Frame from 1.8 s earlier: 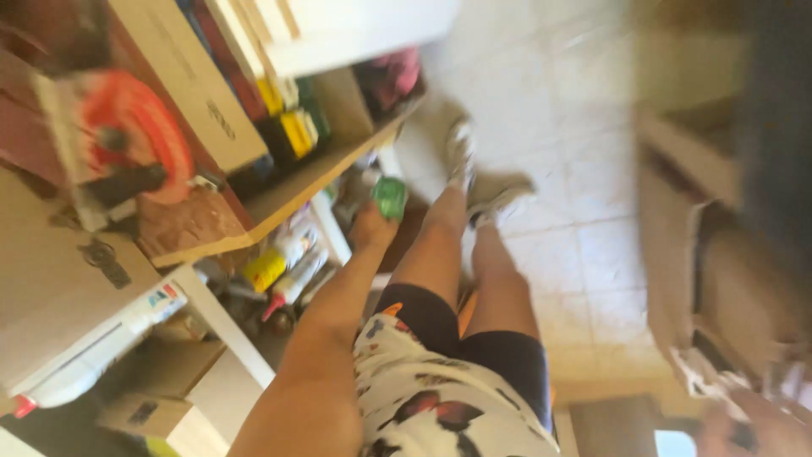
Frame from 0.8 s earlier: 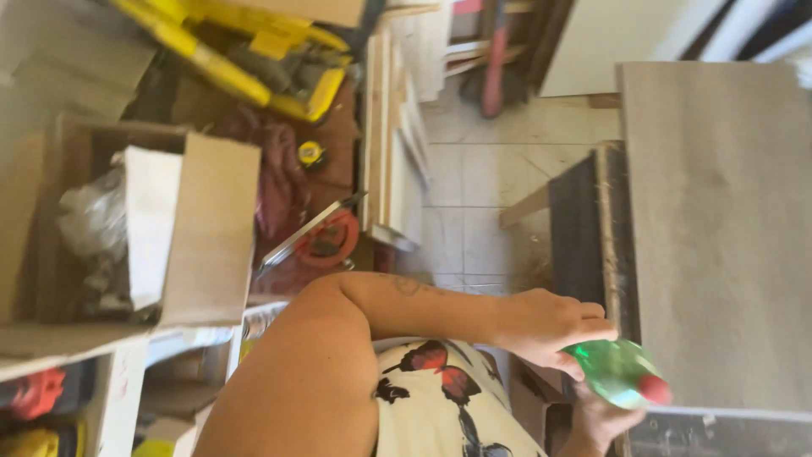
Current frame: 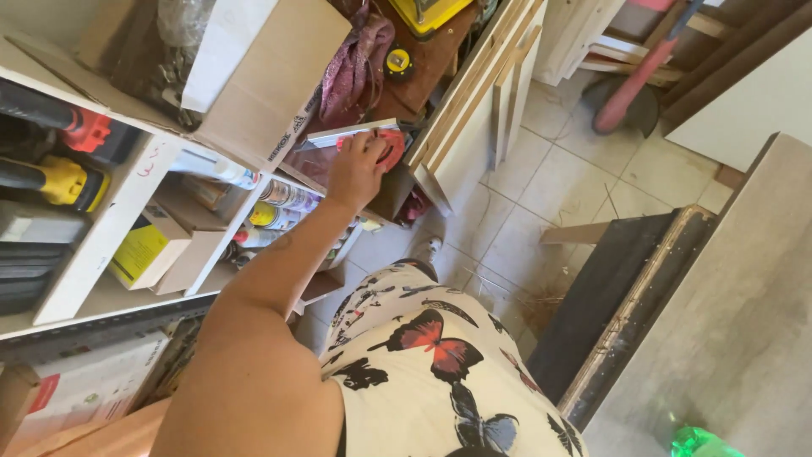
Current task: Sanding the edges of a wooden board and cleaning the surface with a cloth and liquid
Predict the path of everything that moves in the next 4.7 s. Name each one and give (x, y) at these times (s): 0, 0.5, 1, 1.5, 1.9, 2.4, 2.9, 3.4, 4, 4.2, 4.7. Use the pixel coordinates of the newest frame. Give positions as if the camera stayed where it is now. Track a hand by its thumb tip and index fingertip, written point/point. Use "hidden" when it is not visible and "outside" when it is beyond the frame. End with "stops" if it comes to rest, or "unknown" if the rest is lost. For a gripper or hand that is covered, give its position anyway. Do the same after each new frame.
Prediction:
green plastic bottle: (700, 444) (700, 444) (700, 444) (700, 444) (700, 444) (700, 444) (700, 444) (700, 444) (700, 444) outside (703, 443)
dark pink cloth: (355, 66) (355, 66) (350, 23) outside (581, 62) (587, 226) (516, 251) (543, 237) (658, 327) stops
red tool with metal bar: (373, 146) (375, 168) (379, 169) (382, 172) (376, 172) (362, 168) (362, 168) hidden hidden hidden hidden
left hand: (381, 169)/(379, 154) (381, 161)/(366, 149) (382, 151)/(365, 140) (385, 149)/(370, 140) (384, 152)/(366, 141) (560, 228)/(547, 226) (622, 259)/(584, 259) (712, 314)/(709, 307) outside outside outside

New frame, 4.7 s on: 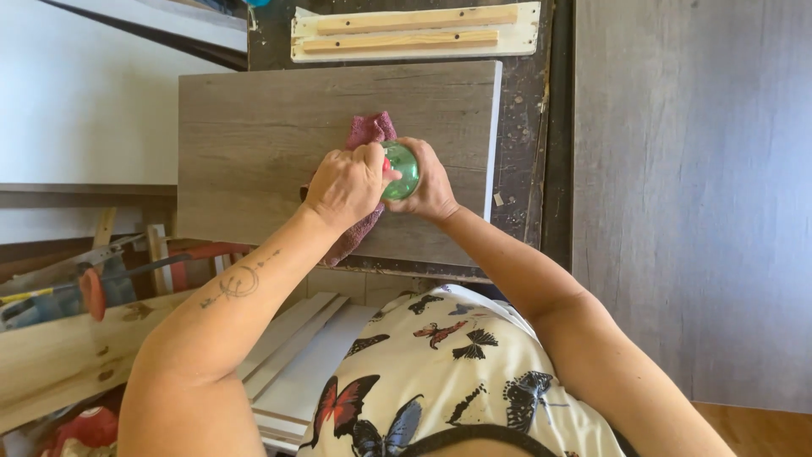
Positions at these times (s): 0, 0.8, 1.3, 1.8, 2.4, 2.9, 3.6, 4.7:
green plastic bottle: (397, 170) (393, 178) (394, 175) (491, 162) (563, 147) (541, 153) (380, 221) (378, 241)
red bottle cap: (386, 165) (379, 170) (379, 173) (417, 163) (523, 232) stops
dark pink cloth: (362, 190) (362, 190) (362, 190) (362, 190) (362, 190) (361, 200) (334, 233) (358, 214)
left hand: (399, 172)/(376, 167) (396, 181)/(366, 165) (388, 209)/(366, 169) (428, 182)/(416, 165) (493, 209)/(486, 189) (365, 173)/(365, 163) (308, 243)/(304, 232) (316, 234)/(313, 228)
right hand: (379, 205)/(395, 142) (377, 210)/(394, 145) (378, 211)/(398, 145) (461, 188)/(522, 138) (532, 164)/(598, 129) (498, 174)/(563, 129) (352, 257)/(358, 196) (330, 272)/(352, 217)

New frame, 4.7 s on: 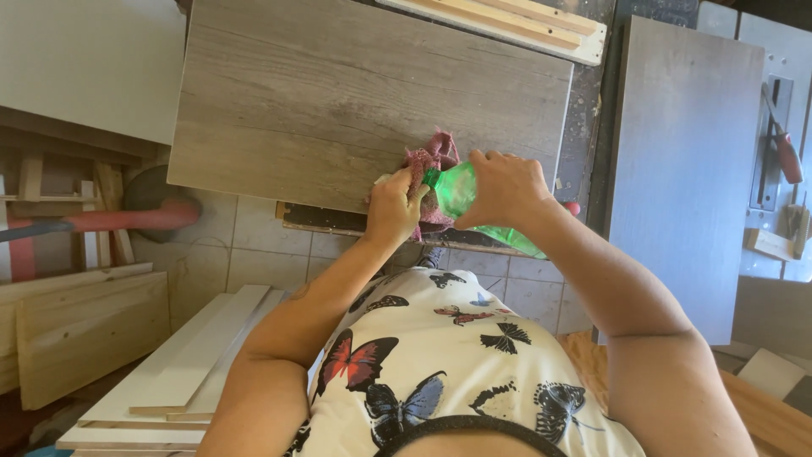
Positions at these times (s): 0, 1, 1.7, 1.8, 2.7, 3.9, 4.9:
green plastic bottle: (480, 203) (638, 130) (624, 137) stops
dark pink cloth: (429, 178) (524, 127) (519, 94) (535, 89) (542, 76) (554, 84) (535, 114)
left hand: (429, 188)/(423, 180) (483, 102)/(465, 93) (511, 76)/(511, 67) (536, 78)/(535, 72) (543, 85)/(547, 82) (562, 113)/(558, 115) (544, 162)/(539, 166)
right hand: (454, 228)/(477, 173) (607, 138)/(681, 113) (594, 175)/(637, 165) (566, 199)/(580, 187) (527, 225)/(523, 178) (527, 224)/(523, 177) (537, 259)/(545, 246)

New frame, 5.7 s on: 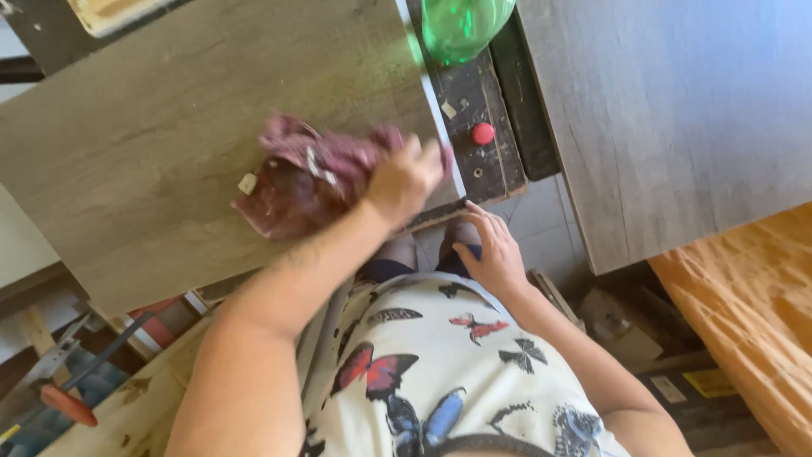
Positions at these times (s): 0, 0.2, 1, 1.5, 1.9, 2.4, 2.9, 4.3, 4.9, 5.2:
dark pink cloth: (324, 178) (320, 168) (324, 184) (318, 166) (329, 197) (329, 184) (333, 193) (328, 200) (331, 184) (304, 197)
left hand: (429, 157)/(426, 164) (418, 140)/(416, 147) (415, 168)/(418, 171) (411, 150)/(414, 153) (422, 182)/(424, 187) (406, 152)/(407, 155) (418, 174)/(418, 179) (407, 170)/(408, 174) (314, 97)/(329, 80) (288, 115)/(300, 102)
right hand: (455, 243)/(462, 211) (455, 251)/(452, 202) (458, 258)/(450, 203) (458, 246)/(455, 201) (458, 247)/(456, 199) (458, 244)/(457, 204) (459, 248)/(458, 204) (455, 249)/(456, 199) (440, 222)/(442, 185) (428, 213)/(425, 182)

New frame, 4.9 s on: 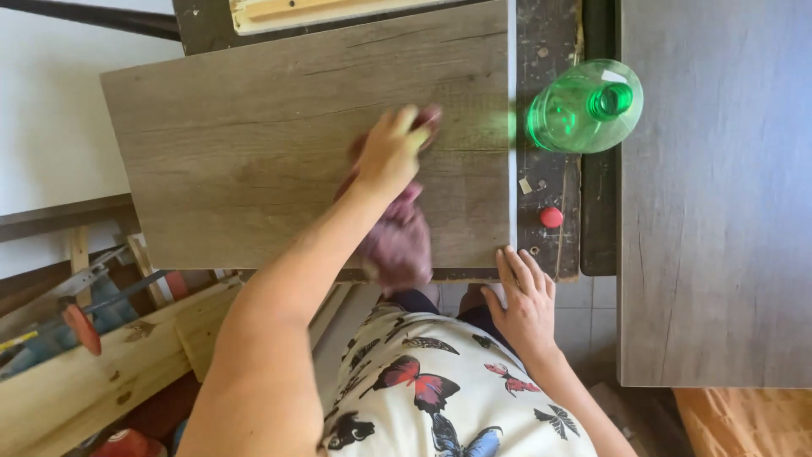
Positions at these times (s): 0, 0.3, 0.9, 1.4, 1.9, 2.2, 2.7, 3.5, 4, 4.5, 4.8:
dark pink cloth: (393, 222) (364, 226) (359, 224) (330, 233) (309, 228) (300, 222) (296, 178) (281, 192) (301, 204) (299, 213) (298, 223)
left hand: (403, 142)/(422, 131) (374, 150)/(388, 142) (371, 146)/(383, 137) (317, 156)/(332, 148) (310, 139)/(319, 137) (304, 140)/(307, 118) (368, 89)/(361, 93) (379, 155)/(370, 142) (387, 152)/(381, 136) (385, 159)/(379, 143) (385, 169)/(381, 154)
right hand: (486, 288)/(498, 255) (476, 276)/(483, 247) (480, 273)/(484, 247) (482, 274)/(485, 248) stops

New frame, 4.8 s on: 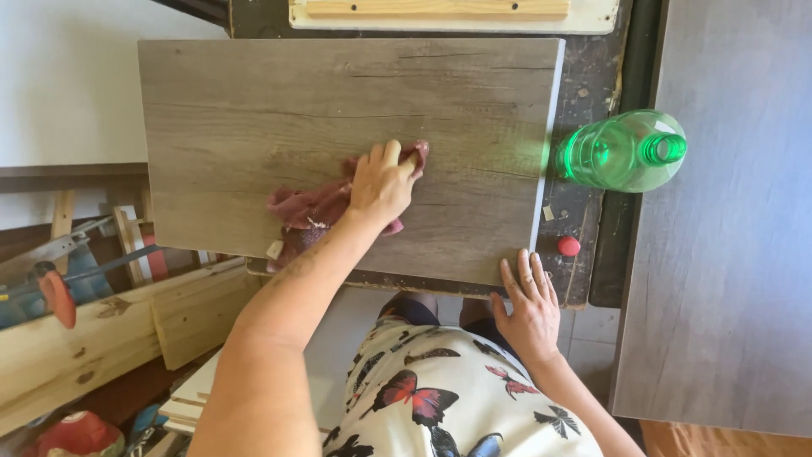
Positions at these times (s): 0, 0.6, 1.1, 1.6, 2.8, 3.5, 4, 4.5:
green plastic bottle: (623, 151) (623, 151) (623, 151) (623, 151) (523, 216) (431, 231) (576, 201) (595, 182)
dark pink cloth: (324, 209) (337, 205) (345, 200) (336, 215) (449, 271) (372, 283) (335, 296) (382, 308)
left hand: (419, 173)/(417, 157) (420, 157)/(416, 140) (422, 146)/(418, 128) (399, 143)/(390, 128) (456, 248)/(472, 223) (363, 237)/(370, 235) (309, 280)/(301, 267) (420, 296)/(418, 287)
right hand: (495, 294)/(502, 262) (495, 293)/(503, 261) (495, 293)/(502, 262) (495, 294)/(501, 263) (512, 247)/(545, 181) (423, 265)/(446, 201) (542, 196)/(649, 159) unknown

